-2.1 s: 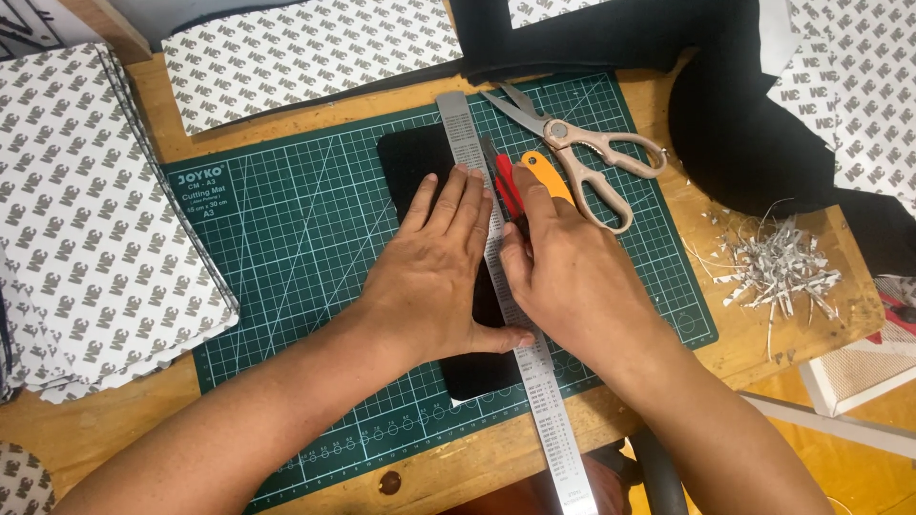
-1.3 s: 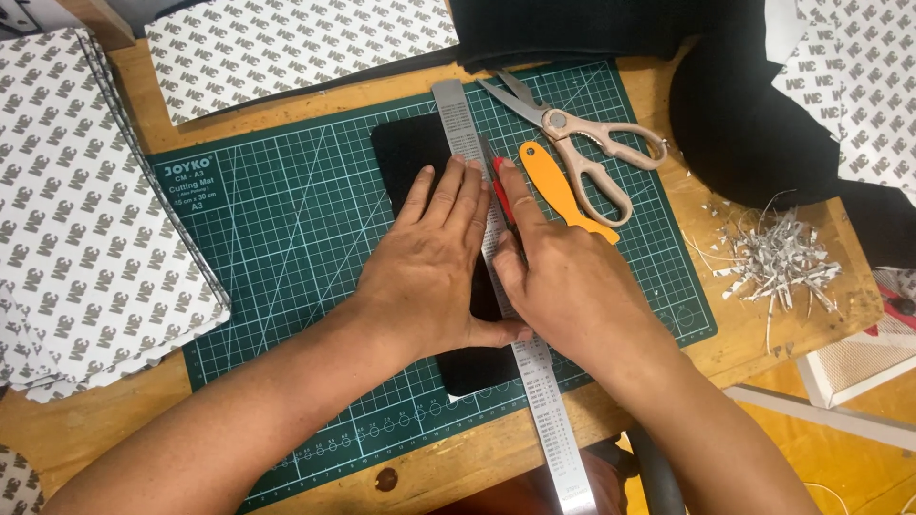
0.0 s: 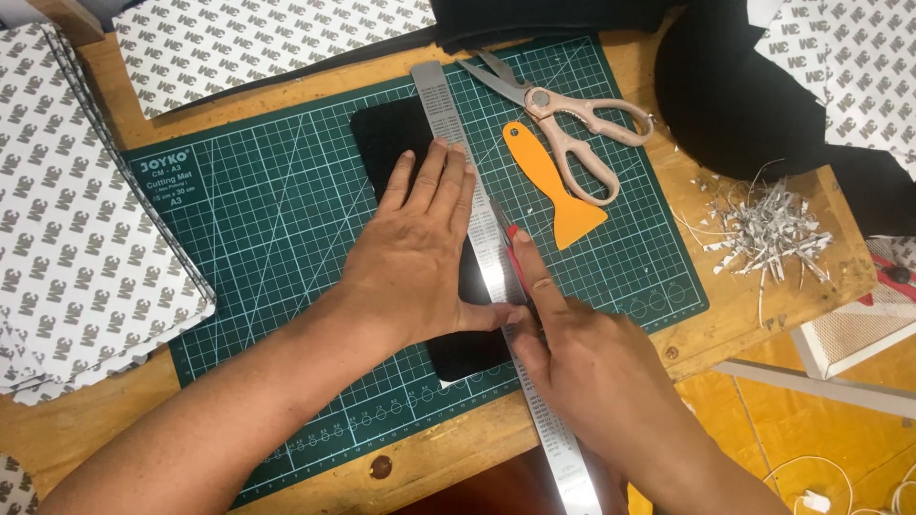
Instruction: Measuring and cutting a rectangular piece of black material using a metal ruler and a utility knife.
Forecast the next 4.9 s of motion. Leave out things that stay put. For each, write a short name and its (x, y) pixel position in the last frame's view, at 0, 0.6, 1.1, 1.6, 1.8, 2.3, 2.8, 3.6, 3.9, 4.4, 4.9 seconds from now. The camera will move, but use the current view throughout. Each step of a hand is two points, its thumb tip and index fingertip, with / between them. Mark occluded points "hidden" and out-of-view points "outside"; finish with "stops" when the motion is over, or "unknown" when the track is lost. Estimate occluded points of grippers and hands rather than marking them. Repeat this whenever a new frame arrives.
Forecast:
red utility knife: (520, 262) (527, 287) (543, 330) (559, 377) (564, 394) (581, 431) (688, 366) (593, 279) (612, 270) (666, 218) (661, 229)
thin white trimmed strip: hidden hidden hidden hidden hidden (528, 369) (606, 259) (524, 206) (516, 191) (519, 194) (540, 273)
left hand: (528, 324)/(472, 166) (523, 323)/(473, 165) (524, 321)/(472, 166) (522, 322)/(472, 168) (522, 324)/(473, 167) (522, 320)/(473, 167) (521, 320)/(476, 166) (522, 216)/(522, 191) (498, 198)/(499, 187) (497, 199)/(501, 165) (535, 243)/(532, 220)
right hand: (515, 326)/(519, 237) (527, 356)/(528, 265) (541, 407)/(549, 317) (558, 450)/(563, 366) (565, 465)/(569, 384) (585, 495)/(587, 420) (682, 426)/(704, 321) (609, 337)/(612, 263) (621, 325)/(624, 246) (658, 246)/(683, 210) (572, 260)/(578, 236)

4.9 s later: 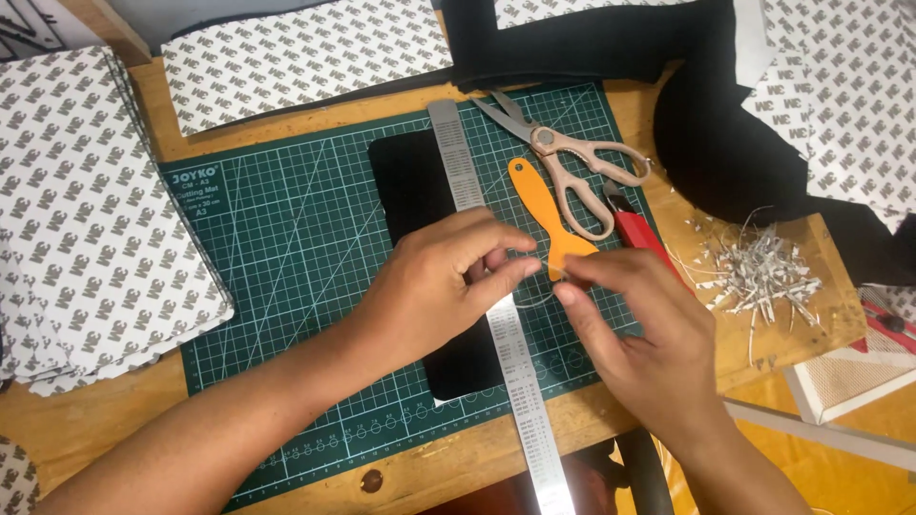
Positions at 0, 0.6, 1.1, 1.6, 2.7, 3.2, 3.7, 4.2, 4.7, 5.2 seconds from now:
metal ruler: (501, 316) (501, 316) (501, 316) (501, 316) (501, 316) (513, 314) (575, 275) (571, 278) (542, 304) (496, 322)
left hand: (531, 272)/(530, 251) (535, 291)/(547, 262) (518, 265)/(531, 246) (493, 226)/(505, 223) (449, 182)/(428, 206) (449, 212)/(431, 170) (441, 216)/(422, 182) (457, 227)/(426, 168) (440, 210)/(432, 164) (461, 211)/(451, 163)
right hand: (565, 290)/(572, 268) (745, 277)/(743, 270) (790, 279)/(774, 267) (776, 274)/(774, 268) (798, 296)/(836, 285) (558, 462)/(570, 396) (644, 387)/(668, 350) (634, 415)/(654, 351) (594, 454)/(608, 384) (526, 470)/(550, 388)

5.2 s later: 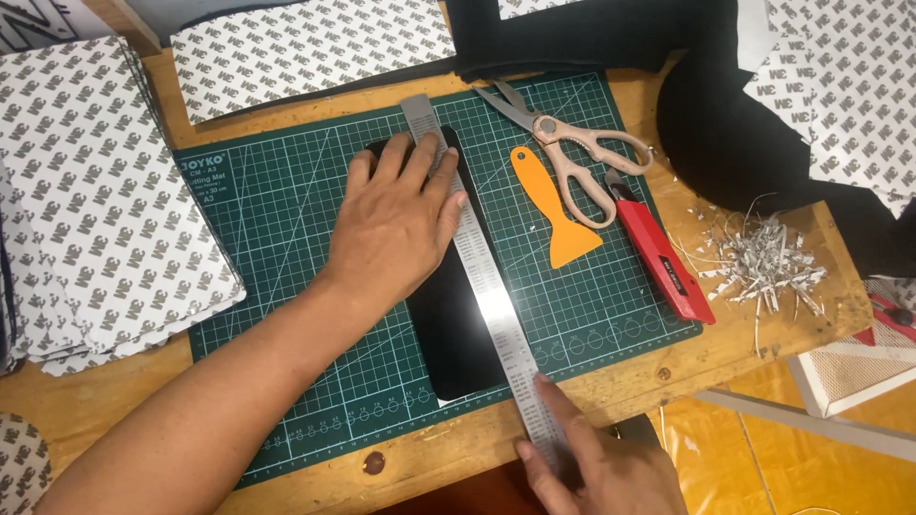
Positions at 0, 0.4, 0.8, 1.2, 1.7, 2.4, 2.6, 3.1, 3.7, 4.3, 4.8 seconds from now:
red utility knife: (660, 252) (660, 252) (660, 252) (660, 252) (660, 252) (660, 252) (660, 252) (660, 252) (660, 252) (652, 248) (570, 226)
left hand: (461, 197)/(452, 151) (457, 203)/(447, 154) (464, 206)/(453, 154) (464, 206)/(452, 152) (466, 208)/(453, 151) (472, 213)/(454, 152) (474, 217)/(454, 152) (477, 223)/(452, 153) (480, 235)/(454, 154) stops
right hand: (526, 456)/(550, 376) (527, 442)/(550, 376) (523, 442)/(546, 379) (519, 445)/(543, 378) (513, 450)/(542, 380) (512, 456)/(540, 381) (511, 460)/(540, 382) (510, 464)/(542, 380) (534, 451)/(548, 371) (651, 273)/(671, 231) (577, 258)/(577, 206)

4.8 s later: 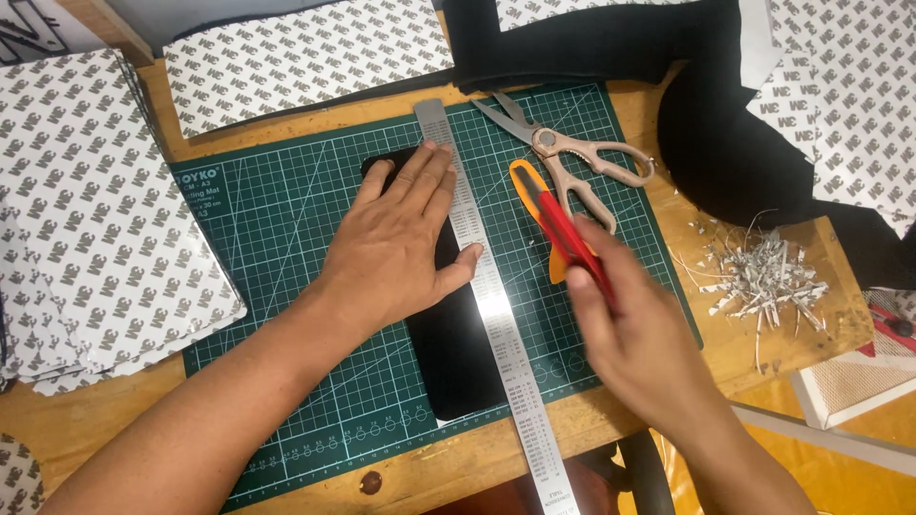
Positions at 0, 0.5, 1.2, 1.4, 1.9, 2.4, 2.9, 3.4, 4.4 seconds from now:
red utility knife: (570, 240) (491, 197) (482, 193) (482, 199) (486, 219) (500, 256) (517, 296) (497, 204) (480, 198)
right hand: (577, 275)/(577, 219) (492, 229)/(496, 170) (483, 226)/(488, 170) (477, 233)/(485, 172) (483, 262)/(489, 198) (500, 312)/(502, 241) (521, 357)/(519, 283) (496, 246)/(503, 177) (476, 238)/(483, 176)

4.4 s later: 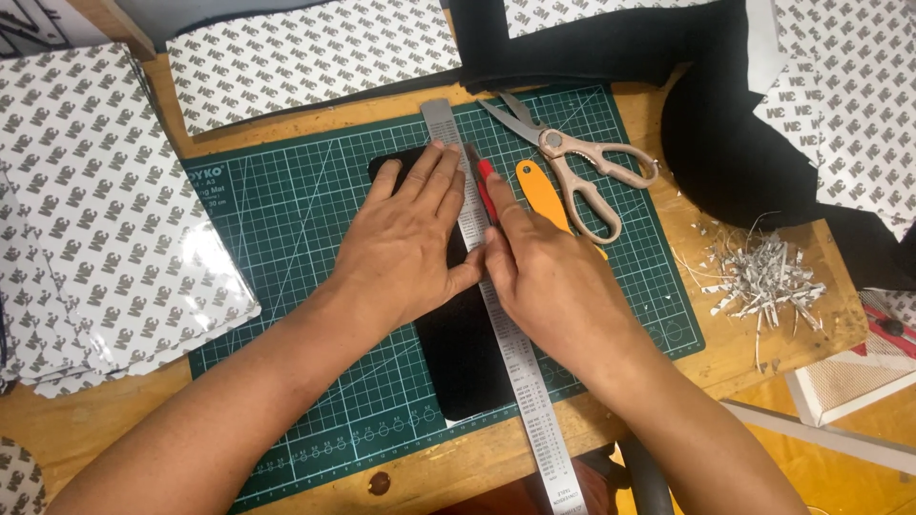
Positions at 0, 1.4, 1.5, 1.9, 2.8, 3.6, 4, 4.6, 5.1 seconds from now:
red utility knife: (491, 200) (551, 254) (527, 233) (498, 195) (513, 265) (555, 291) (564, 250) (530, 255) (519, 263)
right hand: (487, 240)/(493, 178) (543, 306)/(564, 227) (528, 278)/(541, 201) (497, 233)/(506, 164) (510, 320)/(512, 245) (554, 349)/(565, 270) (557, 300)/(576, 221) (529, 299)/(533, 224) (521, 311)/(528, 240)

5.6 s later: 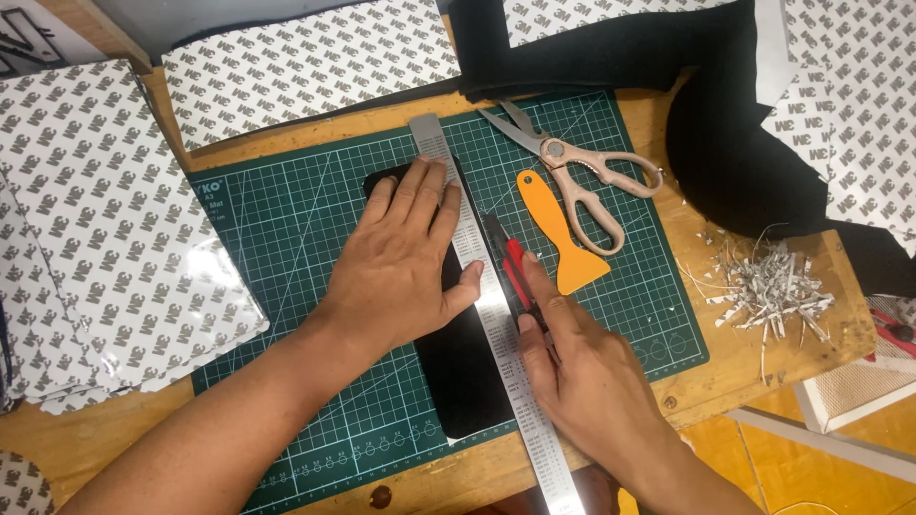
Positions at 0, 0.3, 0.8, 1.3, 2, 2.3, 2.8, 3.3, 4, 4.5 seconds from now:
red utility knife: (520, 279) (517, 280) (521, 280) (530, 276) (536, 274) (539, 276) (534, 271) (544, 265) (527, 252) (500, 236)
right hand: (521, 330)/(528, 253) (520, 332)/(524, 255) (522, 333)/(531, 255) (532, 329)/(542, 252) (535, 328)/(557, 247) (536, 326)/(559, 249) (531, 325)/(550, 245) (539, 320)/(560, 244) (521, 302)/(542, 228) (494, 280)/(509, 211)

